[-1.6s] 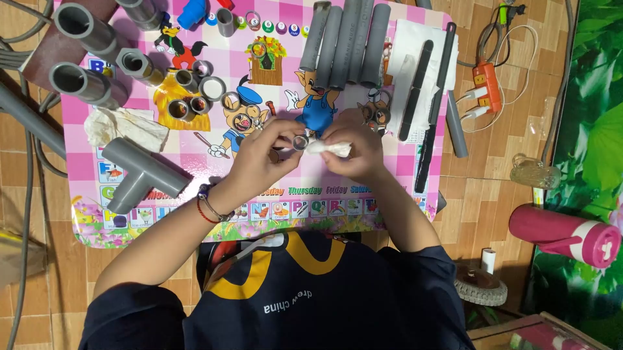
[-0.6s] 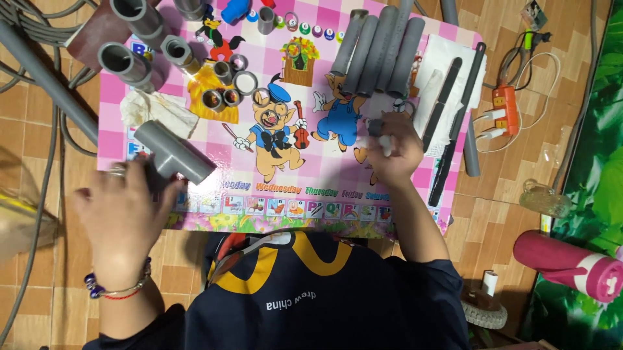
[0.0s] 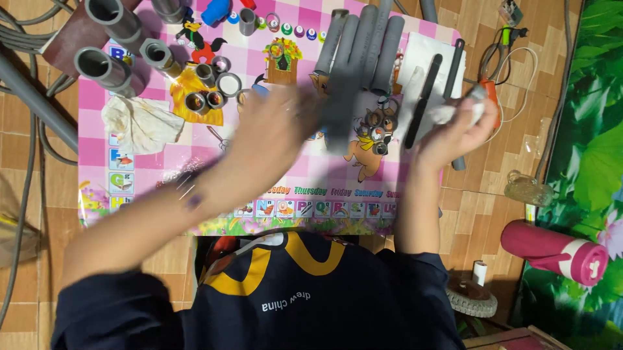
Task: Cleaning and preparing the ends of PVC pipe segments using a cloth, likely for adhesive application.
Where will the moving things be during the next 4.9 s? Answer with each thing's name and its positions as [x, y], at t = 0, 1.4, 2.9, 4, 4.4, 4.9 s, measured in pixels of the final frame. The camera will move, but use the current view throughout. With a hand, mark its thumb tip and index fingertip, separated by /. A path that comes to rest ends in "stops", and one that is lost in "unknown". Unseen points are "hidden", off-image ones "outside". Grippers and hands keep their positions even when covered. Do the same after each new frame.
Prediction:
grey PVC tee fitting: [338, 109] [407, 63] stops
crumpled white cloth: [141, 124] [204, 158] [316, 180] [335, 161] [342, 155] [321, 115]
rolled white tissue wad: [456, 113] [451, 103] [447, 103] [445, 103] stops
small grey PVC ring: [478, 93] [475, 83] [469, 83] [469, 83] [468, 81] [466, 79]
left hand: [310, 124]/[318, 109] [191, 191]/[195, 171] [303, 181]/[312, 182] [311, 149]/[318, 146] [329, 158]/[333, 158] [318, 105]/[316, 108]
right hand: [468, 100]/[478, 92] [468, 90]/[469, 86] [465, 91]/[463, 86] [464, 90]/[464, 87] [464, 88]/[462, 84] [462, 86]/[459, 82]

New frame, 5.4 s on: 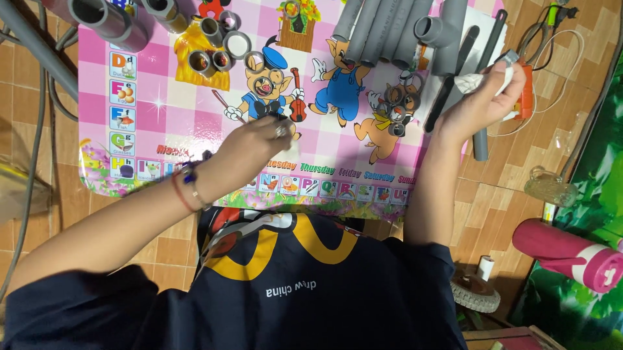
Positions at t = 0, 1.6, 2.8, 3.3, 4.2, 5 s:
crumpled white cloth: [287, 151] hidden hidden hidden [236, 148] [146, 79]
rolled white tissue wad: [477, 83] [473, 81] [474, 80] [473, 81] [473, 84] [465, 87]
small grey PVC ring: [510, 57] [506, 56] [507, 55] [507, 55] [507, 59] [498, 63]
right hand: [504, 66]/[501, 62] [498, 67]/[497, 62] [500, 66]/[498, 63] [501, 63]/[500, 57] [500, 68]/[498, 62] [490, 74]/[491, 70]

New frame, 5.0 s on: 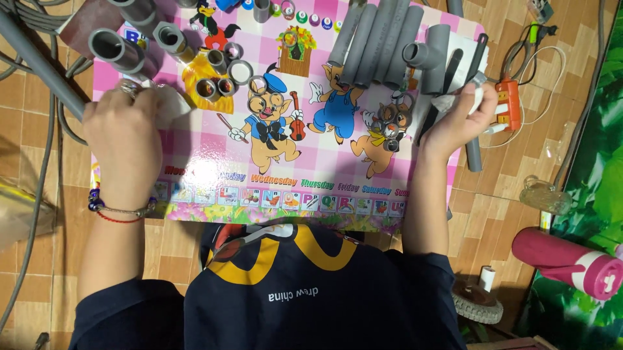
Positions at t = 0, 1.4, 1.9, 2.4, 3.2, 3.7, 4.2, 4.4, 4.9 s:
grey PVC tee fitting: [431, 58] [433, 57] [448, 54] [431, 81] [431, 73] stops
rolled white tissue wad: [452, 101] [337, 151] [351, 143] [350, 140] [350, 134] [354, 134] [345, 147] [347, 148] [351, 144]
small grey PVC ring: [479, 79] hidden hidden hidden [340, 126] [342, 126] [330, 132] [325, 135] [329, 143]
grey PVC reducer fitting: [123, 54] [123, 54] [123, 54] [123, 54] [75, 63] [133, 86] stops
left hand: [152, 101]/[149, 95] [427, 56]/[427, 45] [418, 76]/[431, 30] [428, 61]/[432, 50] [85, 74]/[54, 35] [135, 84]/[113, 55] [333, 167]/[332, 138] [331, 145]/[331, 125] [328, 152]/[331, 131]
right hand: [473, 89]/[474, 85] [322, 154]/[320, 145] [335, 144]/[332, 134] [340, 138]/[339, 125] [344, 137]/[345, 125] [344, 138]/[345, 127] [329, 147]/[336, 139] [331, 140]/[339, 134] [344, 146]/[339, 141]

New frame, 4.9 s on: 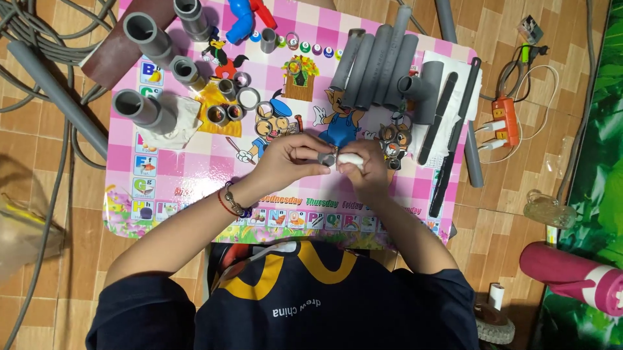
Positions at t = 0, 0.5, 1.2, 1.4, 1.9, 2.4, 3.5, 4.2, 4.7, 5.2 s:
rolled white tissue wad: [349, 160] [344, 162] [342, 163] [342, 167] [362, 158] [351, 164] [352, 169] [360, 169] [356, 168] [349, 172]
left hand: [328, 169]/[330, 149] [327, 168]/[327, 152] [331, 176]/[327, 157] [330, 177]/[327, 159] [329, 163]/[333, 146] [319, 151]/[327, 141] [327, 161]/[328, 148] [326, 162]/[331, 151] [318, 151]/[329, 144] [321, 156]/[330, 148]
right hand: [343, 162]/[338, 157] [335, 163]/[337, 156] [335, 161]/[339, 155] [334, 163]/[338, 158] [364, 150]/[360, 148] [346, 164]/[351, 153] [338, 164]/[346, 158] [345, 161]/[356, 156] [340, 168]/[350, 152] [336, 170]/[339, 161]

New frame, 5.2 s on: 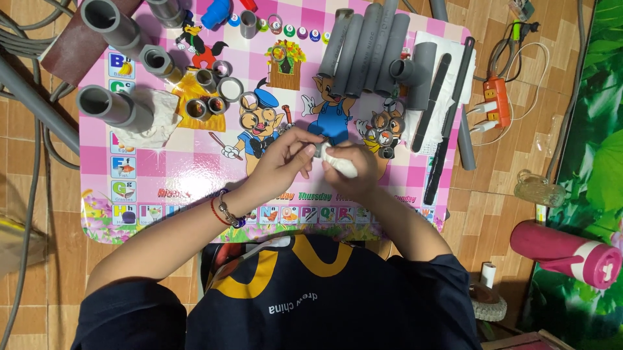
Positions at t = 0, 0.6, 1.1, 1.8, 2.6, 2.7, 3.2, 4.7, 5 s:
rolled white tissue wad: [340, 163] [332, 174] [348, 158] [333, 165] [348, 153] [345, 159] [357, 152] [321, 192] [318, 194]
small grey PVC ring: [318, 151] [320, 149] [309, 155] [308, 159] [311, 143] [313, 145] [311, 150] [229, 133] [229, 133]
left hand: [310, 148]/[320, 139] [308, 144]/[319, 151] [301, 138]/[315, 149] [307, 142]/[319, 145] [312, 151]/[308, 130] [311, 151]/[310, 133] [310, 153]/[312, 147] [327, 87]/[328, 87] [278, 58]/[280, 50]
right hand: [327, 162]/[329, 152] [318, 168]/[323, 159] [334, 155]/[339, 145] [321, 160]/[320, 151] [332, 152]/[336, 141] [329, 157]/[333, 145] [339, 151]/[341, 143] [311, 193]/[304, 184] [311, 193]/[303, 186]

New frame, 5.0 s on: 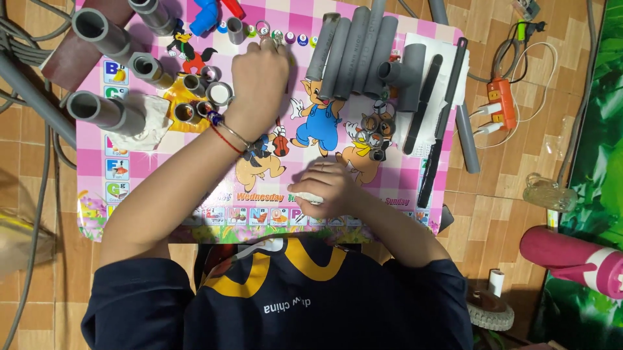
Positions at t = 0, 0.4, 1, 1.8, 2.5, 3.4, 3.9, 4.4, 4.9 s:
rolled white tissue wad: [309, 197] [310, 196] [314, 192] [331, 166] [334, 151] [348, 159] [335, 164] [355, 147] [329, 170]
left hand: [271, 64]/[272, 56] [293, 54]/[292, 39] [373, 122]/[371, 124] [306, 151]/[314, 133] [308, 152]/[312, 133] [313, 155]/[323, 124] [314, 155]/[323, 132] [305, 140]/[323, 130] [308, 140]/[315, 152]
right hand: [302, 196]/[293, 189] [304, 196]/[296, 188] [302, 188]/[297, 184] [321, 155]/[320, 151] [323, 148]/[324, 138] [331, 153]/[341, 146] [325, 157]/[322, 148] [338, 146]/[349, 135] [313, 163]/[318, 158]

